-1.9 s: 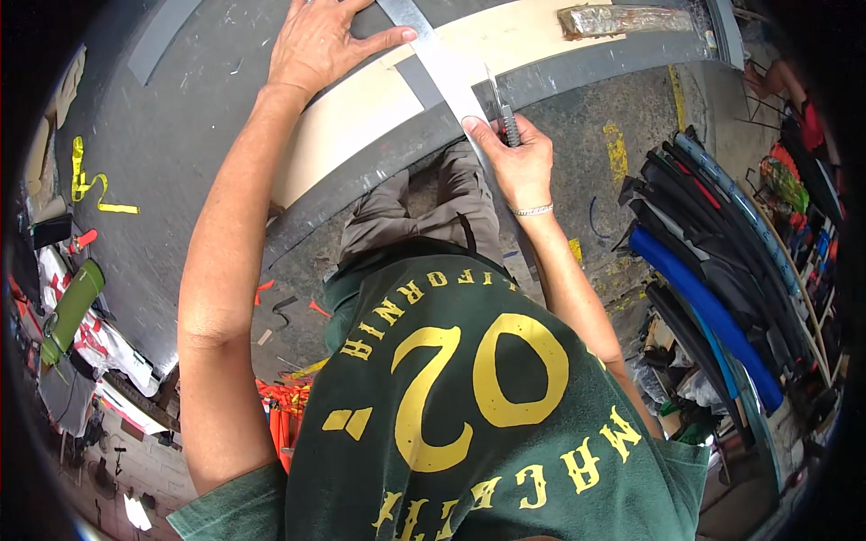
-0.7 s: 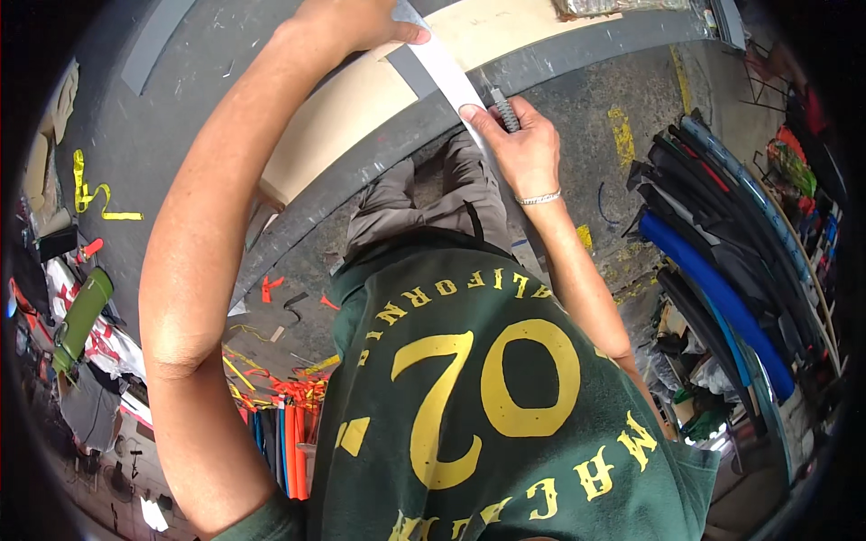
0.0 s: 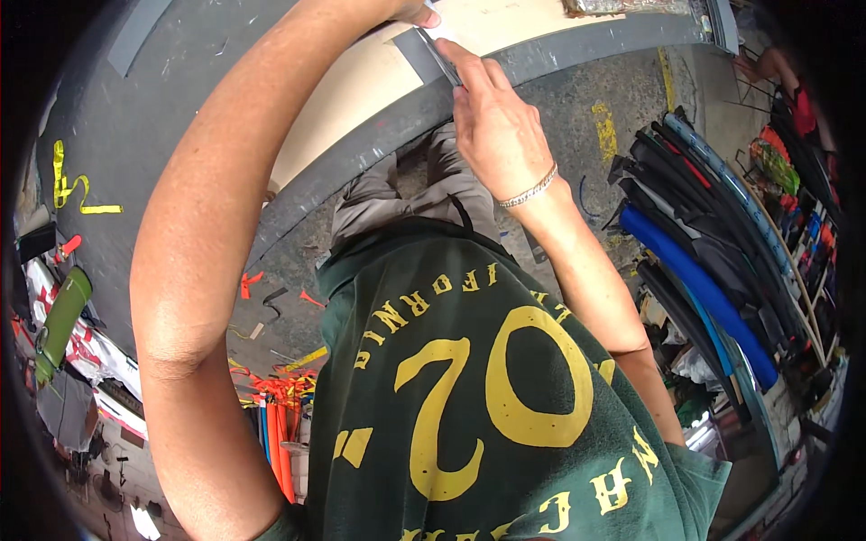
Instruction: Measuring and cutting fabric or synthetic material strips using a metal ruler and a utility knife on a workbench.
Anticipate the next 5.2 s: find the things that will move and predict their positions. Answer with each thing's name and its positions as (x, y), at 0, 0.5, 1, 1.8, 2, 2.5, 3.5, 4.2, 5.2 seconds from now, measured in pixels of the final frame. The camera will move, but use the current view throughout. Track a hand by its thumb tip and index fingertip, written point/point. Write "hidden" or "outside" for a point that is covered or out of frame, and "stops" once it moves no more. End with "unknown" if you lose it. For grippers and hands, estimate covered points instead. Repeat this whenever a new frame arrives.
long metal ruler: (449, 62) (449, 62) (449, 62) (449, 62) (449, 62) (449, 62) (449, 62) hidden (468, 81)
utility knife: (445, 65) (436, 66) (437, 63) (448, 80) (440, 68) (438, 66) (445, 65) (446, 69) (543, 190)
left hand: (421, 19)/outside (410, 18)/outside (413, 15)/outside (413, 21)/outside (411, 14)/outside (436, 29)/outside (418, 17)/outside (413, 15)/outside (430, 15)/outside
right hand: (468, 94)/(452, 46) (463, 95)/(441, 46) (461, 94)/(437, 40) (471, 111)/(456, 60) (461, 93)/(440, 44) (463, 95)/(448, 44) (472, 100)/(457, 41) (471, 98)/(455, 44) (519, 202)/(555, 159)

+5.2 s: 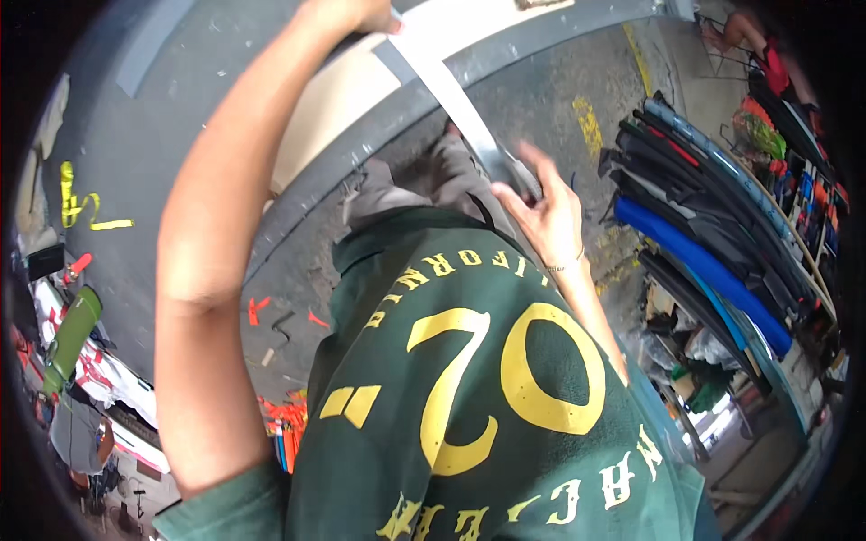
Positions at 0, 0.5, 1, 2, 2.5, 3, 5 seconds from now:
long metal ruler: (440, 84) (406, 48) (234, 123) (264, 124) (294, 89) (288, 90) (293, 96)
utility knife: (521, 176) (543, 140) (470, 17) (395, 13) outside outside outside
left hand: (402, 31)/outside (373, 73)/(317, 44) (335, 159)/(315, 151) (295, 143)/(269, 152) (293, 126)/(247, 141) (268, 174)/(214, 209) (291, 113)/(247, 156)
right hand: (501, 189)/(529, 146) (551, 152)/(554, 133) (465, 25)/(471, 0) (403, 22)/(371, 7) outside outside outside

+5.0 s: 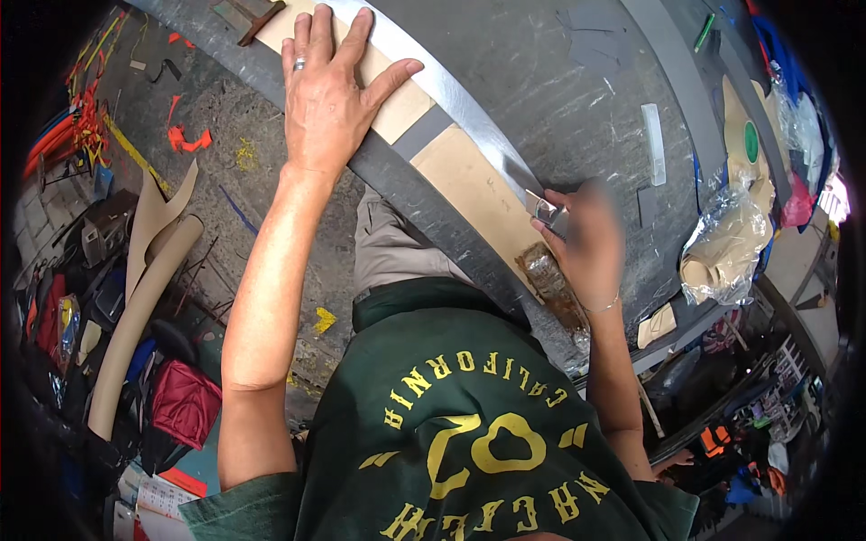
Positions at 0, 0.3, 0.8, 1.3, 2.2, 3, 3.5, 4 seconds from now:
long metal ruler: (444, 89) (443, 94) (452, 107) (460, 116) stops
utility knife: (549, 214) (547, 213) (552, 212) (562, 298) (617, 256) (466, 130) (466, 136) (488, 146)
plastic-wrapped metal bar weight: (556, 291) (556, 291) (556, 291) (554, 292) (573, 335) stops
left hand: (414, 67)/(365, 17) (408, 68)/(357, 17) (390, 73)/(316, 18) (398, 74)/(333, 4) (396, 79)/(356, 21) (420, 74)/(375, 32) (439, 108)/(418, 42) (423, 76)/(388, 17)
right hand: (548, 224)/(558, 195) (545, 225)/(555, 195) (538, 217)/(549, 190) (548, 308)/(577, 279) (599, 267)/(621, 231) (496, 158)/(467, 112) (500, 164)/(469, 115) (509, 175)/(473, 123)

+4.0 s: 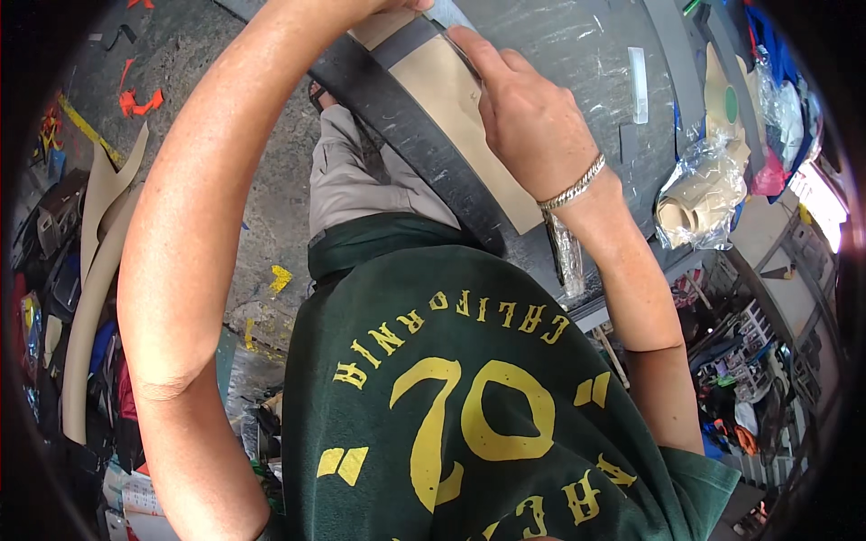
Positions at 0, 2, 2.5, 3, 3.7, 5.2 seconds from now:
utility knife: (463, 57) (456, 59) (458, 59) (446, 50) (521, 68) (408, 5)
right hand: (485, 88)/(448, 32) (493, 89)/(465, 37) (492, 91)/(457, 33) (480, 80)/(450, 29) (529, 87)/(520, 20) outside

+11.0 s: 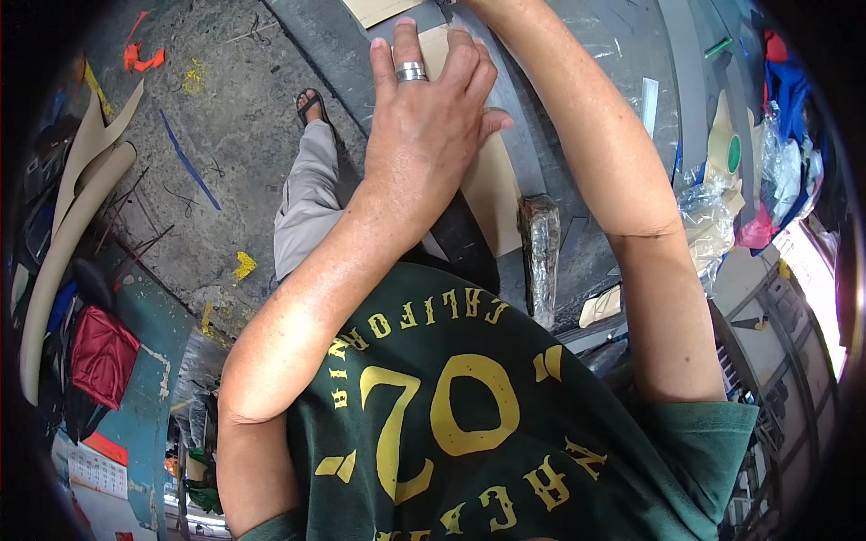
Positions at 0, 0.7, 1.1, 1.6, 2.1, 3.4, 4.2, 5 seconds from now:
utility knife: (444, 8) hidden hidden hidden (527, 19) (595, 212) (599, 200) (699, 257)
small gray fabric strip: (403, 23) (403, 23) (403, 23) (403, 23) (403, 23) (435, 22) (514, 87) (484, 91)
left hand: (503, 114)/(483, 48) (502, 114)/(479, 50) (502, 117)/(482, 43) (506, 116)/(489, 50) (464, 78)/(479, 30) (416, 18)/outside (496, 85)/(490, 69) (449, 77)/(444, 53)

